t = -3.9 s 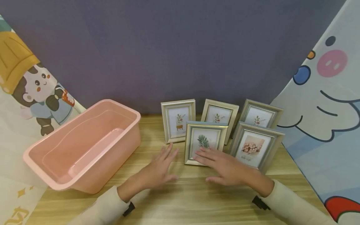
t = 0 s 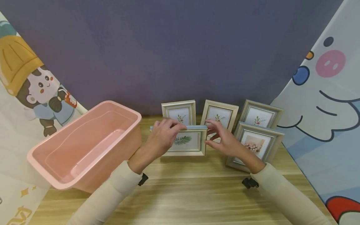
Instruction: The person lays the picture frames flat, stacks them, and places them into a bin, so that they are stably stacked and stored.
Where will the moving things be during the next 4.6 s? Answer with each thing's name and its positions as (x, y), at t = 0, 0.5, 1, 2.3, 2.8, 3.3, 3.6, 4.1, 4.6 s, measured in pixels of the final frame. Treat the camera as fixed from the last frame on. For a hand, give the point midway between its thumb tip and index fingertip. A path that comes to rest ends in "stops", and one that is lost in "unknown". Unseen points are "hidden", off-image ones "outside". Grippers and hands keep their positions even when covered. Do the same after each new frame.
picture frame with green leaf print: (181, 141) (182, 142) (183, 142) (189, 142) (188, 146) (188, 146) (189, 144) (188, 143) (189, 146)
left hand: (184, 130) (186, 131) (186, 132) (167, 128) (166, 126) (166, 126) (167, 126) (167, 134) (167, 134)
right hand: (207, 132) (205, 135) (204, 135) (214, 136) stops

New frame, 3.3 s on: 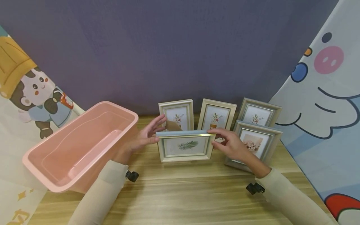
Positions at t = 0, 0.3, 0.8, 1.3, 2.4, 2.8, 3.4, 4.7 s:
picture frame with green leaf print: (185, 146) (186, 144) (186, 143) (186, 146) (185, 166) (185, 170) (186, 171) (186, 173)
left hand: (163, 126) (164, 126) (164, 134) (164, 134) (165, 148) (166, 152) stops
right hand: (211, 138) (212, 137) (211, 137) (211, 137) (204, 147) (204, 151) stops

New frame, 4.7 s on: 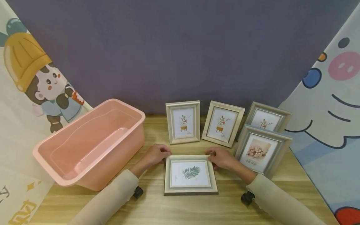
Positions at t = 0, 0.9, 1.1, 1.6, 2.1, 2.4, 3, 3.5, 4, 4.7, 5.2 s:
cream picture frame with orange vase print: (183, 122) (183, 122) (183, 122) (183, 122) (183, 122) (183, 122) (183, 120) (186, 123) (185, 127) (182, 132) (183, 134)
left hand: (172, 154) (168, 133) (168, 131) (171, 129) (171, 129) (170, 130) (169, 126) (169, 123) (171, 122) (177, 121) (181, 121)
right hand: (208, 156) (206, 118) (204, 113) (201, 104) (200, 105) (199, 104) (203, 104) (210, 115) (212, 130) (209, 143) (208, 142)

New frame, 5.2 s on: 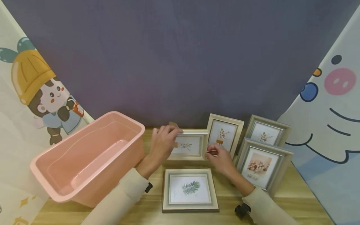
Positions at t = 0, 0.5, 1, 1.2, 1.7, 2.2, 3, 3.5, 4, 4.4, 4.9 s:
left hand: (181, 133) (181, 133) (181, 133) (182, 132) (175, 132) (168, 129) (167, 129) (168, 129) (170, 129) (170, 131) (168, 132)
right hand: (208, 154) (210, 140) (206, 137) (207, 137) (211, 137) (213, 137) (212, 139) stops

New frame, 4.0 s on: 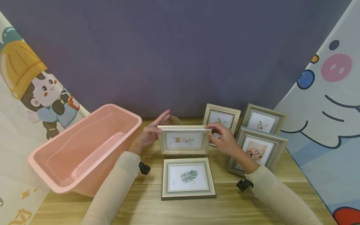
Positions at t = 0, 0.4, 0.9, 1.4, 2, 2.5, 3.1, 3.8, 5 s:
cream picture frame with orange vase print: (184, 140) (185, 140) (185, 139) (184, 138) (185, 138) (186, 150) (187, 166) (187, 174) (188, 175)
left hand: (167, 121) (167, 123) (165, 124) (164, 128) (164, 126) (166, 131) (167, 147) (167, 156) (168, 158)
right hand: (209, 132) (209, 132) (209, 132) (208, 131) (210, 128) (210, 133) (207, 147) (206, 156) (206, 157)

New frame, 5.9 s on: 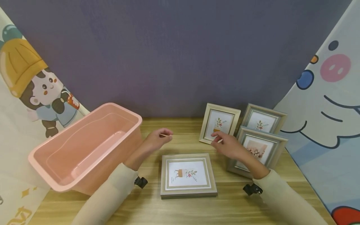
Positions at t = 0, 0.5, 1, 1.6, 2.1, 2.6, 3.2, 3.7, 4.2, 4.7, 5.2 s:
grey picture frame with pink flower print: (255, 153) (255, 153) (255, 153) (255, 153) (255, 153) (254, 155) (255, 154) (256, 152) (257, 150) (253, 148) (244, 142)
left hand: (174, 137) (194, 142) (211, 147) (229, 149) (238, 148) (240, 147) (239, 147) (241, 144) (241, 144) (238, 140) (232, 133)
right hand: (213, 140) (225, 132) (255, 125) (264, 131) (262, 134) (261, 134) (262, 133) (265, 129) (268, 128) stops

